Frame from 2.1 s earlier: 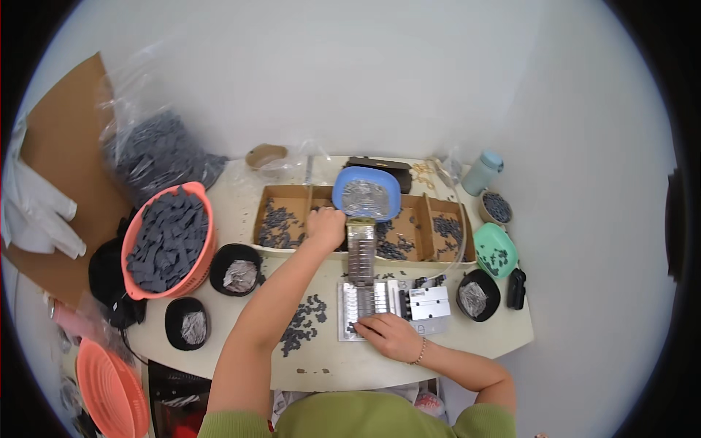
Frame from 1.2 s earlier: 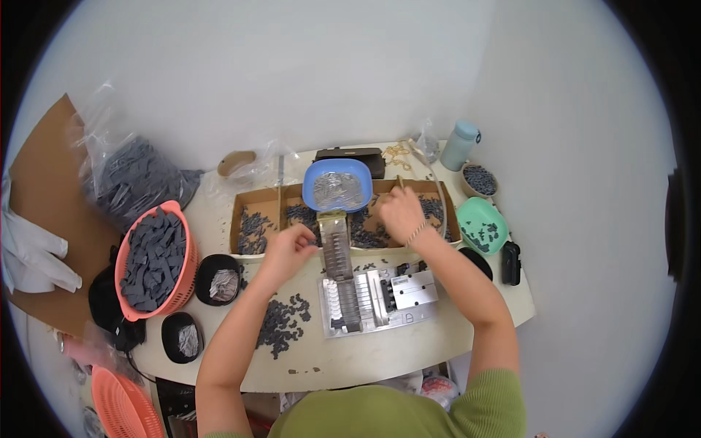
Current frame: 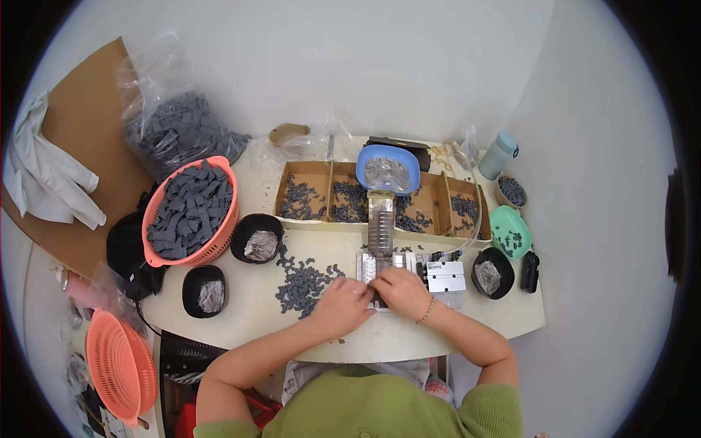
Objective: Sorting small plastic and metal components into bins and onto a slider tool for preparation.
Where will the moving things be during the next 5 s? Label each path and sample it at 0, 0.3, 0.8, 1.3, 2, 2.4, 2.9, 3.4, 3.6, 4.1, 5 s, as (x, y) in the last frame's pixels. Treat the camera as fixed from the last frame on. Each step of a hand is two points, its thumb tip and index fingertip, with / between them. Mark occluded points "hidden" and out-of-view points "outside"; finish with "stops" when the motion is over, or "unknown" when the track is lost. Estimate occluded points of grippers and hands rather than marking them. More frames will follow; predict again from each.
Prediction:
left hand: (367, 310)/(365, 297) (330, 273)/(326, 265) (365, 303)/(372, 288) (309, 270)/(310, 266) (367, 275)/(367, 270) (319, 267)/(322, 260) (342, 275)/(342, 272) (367, 288)/(370, 271) (364, 289)/(363, 275) (360, 286)/(363, 272) (302, 295)/(301, 275)
right hand: (380, 292)/(375, 286) (381, 302)/(373, 288) (386, 268)/(375, 263) (339, 265)/(337, 262) (387, 292)/(376, 280) (376, 283)/(370, 274) (378, 256)/(373, 253) (378, 271)/(375, 265) (372, 277)/(368, 269) (443, 247)/(442, 236) (381, 266)/(386, 261)

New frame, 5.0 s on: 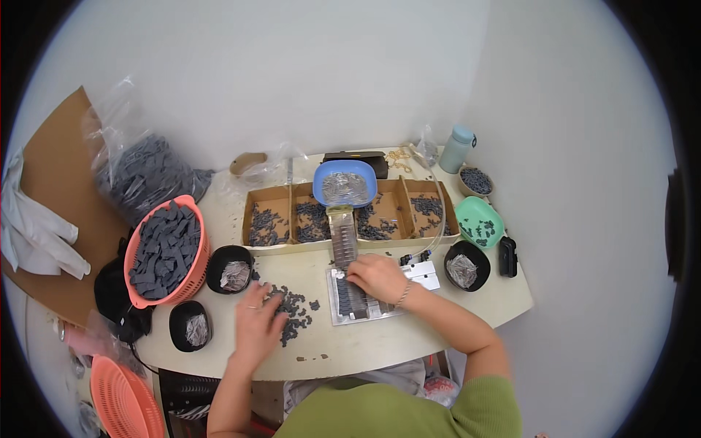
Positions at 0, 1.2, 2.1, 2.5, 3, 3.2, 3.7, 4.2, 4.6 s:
left hand: (280, 318)/(276, 299) (191, 322)/(187, 320) (315, 322)/(315, 320) (350, 314)/(349, 309) (223, 282)/(219, 278) (225, 286)/(220, 281) (223, 282)/(222, 278) (222, 279)/(222, 276) (248, 275)/(245, 272)
right hand: (352, 279)/(356, 273) (460, 270)/(461, 266) (364, 311)/(363, 309) (377, 317)/(364, 308) (371, 289)/(362, 280) (366, 204)/(364, 200) (354, 200)/(355, 197) (356, 192)/(354, 191) (350, 215)/(352, 214)

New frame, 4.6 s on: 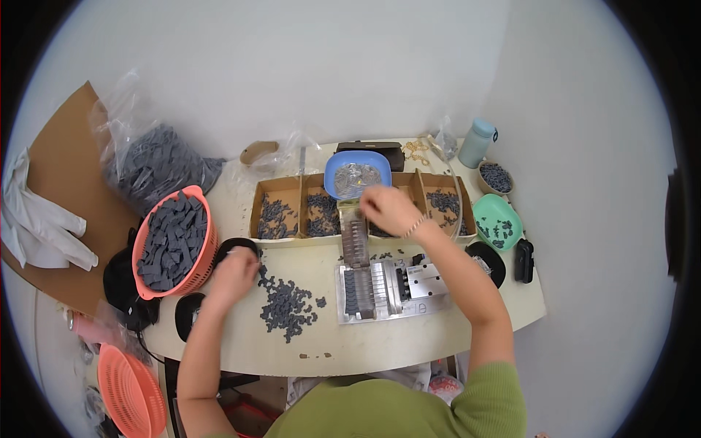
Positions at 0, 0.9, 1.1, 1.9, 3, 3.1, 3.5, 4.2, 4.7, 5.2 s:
hinged metal jig lid: (354, 234) (354, 234) (354, 234) (354, 234) (354, 234) (354, 234) (354, 234) (360, 294) (359, 292) (354, 234)
left hand: (257, 267)/(253, 264) (356, 310)/(350, 284) (366, 312)/(355, 279) (369, 325)/(360, 291) (354, 321)/(348, 291) (357, 326)/(352, 295) (348, 302)/(344, 275) (318, 308)/(316, 288) (333, 323)/(336, 304) (349, 321)/(351, 310)
right hand: (365, 209)/(366, 208) (378, 293)/(371, 278) (375, 302)/(369, 282) (378, 295)/(366, 276) (364, 275)/(365, 274) (363, 240)/(365, 238) (360, 222)/(367, 198) (364, 347)/(355, 329) (370, 328)/(360, 322) (368, 242)/(365, 210)

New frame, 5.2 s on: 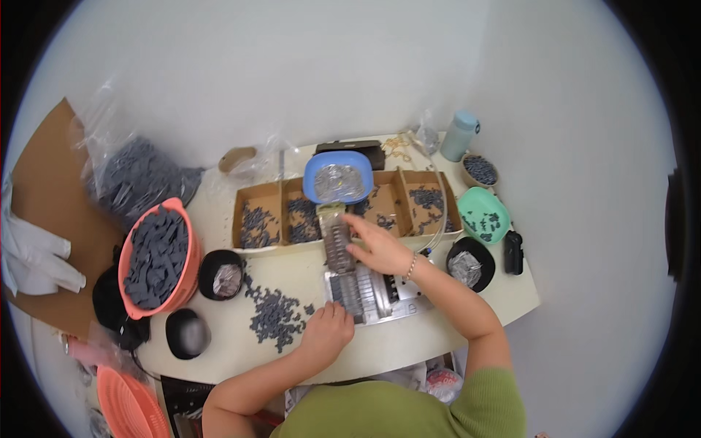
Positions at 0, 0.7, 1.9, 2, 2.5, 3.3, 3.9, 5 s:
assembled strip of grey links: (337, 292) (191, 233) hidden hidden hidden hidden hidden hidden
left hand: (338, 326)/(339, 314) (167, 242)/(171, 242) (262, 227)/(259, 224) (271, 239)/(267, 235) (332, 299)/(332, 289) (341, 332)/(338, 325) (306, 216)/(305, 213) (283, 221)/(288, 213)
right hand: (351, 245)/(346, 213) (420, 220)/(417, 212) (430, 239)/(425, 230) (416, 248)/(415, 239) (388, 278)/(386, 274) (355, 314)/(351, 309) (359, 328)/(344, 311) (369, 213)/(364, 208)

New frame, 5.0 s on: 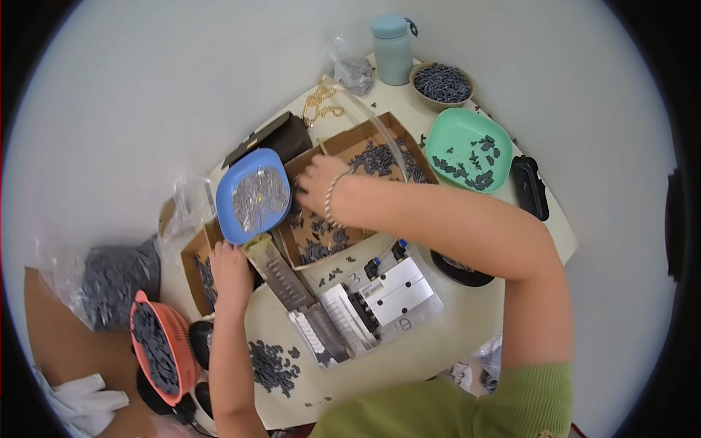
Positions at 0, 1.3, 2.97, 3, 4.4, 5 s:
handful of small grey plastic pieces: hidden hidden (341, 238) (342, 251) (354, 300) (351, 321)
left hand: (238, 258)/(239, 246) (277, 305)/(272, 292) (340, 298)/(366, 285) (337, 291)/(366, 280) (344, 280)/(363, 276) (346, 301)/(366, 302)
right hand: (320, 206)/(313, 199) (337, 247)/(323, 257) (351, 249)/(339, 245) (351, 262)/(338, 258) (359, 215)/(360, 214) (365, 231)/(370, 232)

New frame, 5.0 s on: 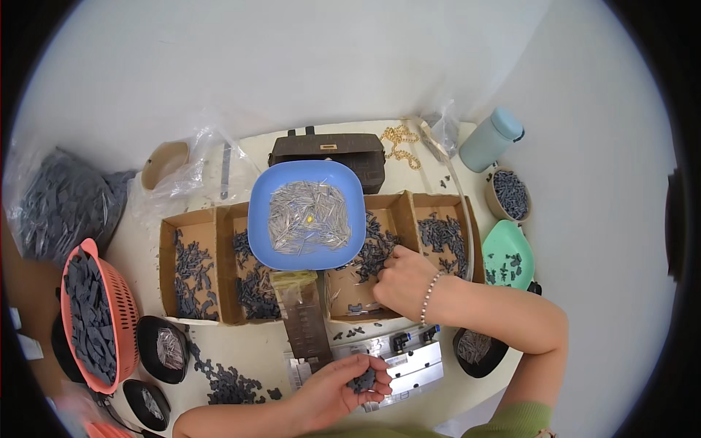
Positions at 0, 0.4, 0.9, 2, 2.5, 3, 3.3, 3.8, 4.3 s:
handful of small grey plastic pieces: (363, 381) (359, 375) (364, 365) (363, 357) (367, 396) (377, 419) outside hidden hidden
left hand: (363, 360)/(383, 367) (352, 355)/(377, 362) (354, 345)/(378, 349) (356, 339)/(381, 340) (369, 379)/(385, 386) (382, 400)/(395, 410) (366, 423)/outside (363, 425)/(355, 420) (352, 423)/(360, 412)
right hand: (396, 294)/(398, 296) (361, 304)/(354, 298) (388, 306)/(374, 304) (388, 310)/(381, 301) (379, 297)/(374, 290) (376, 294)/(375, 292) (376, 292)/(373, 284) (336, 354)/(339, 349) (352, 366)/(332, 352)

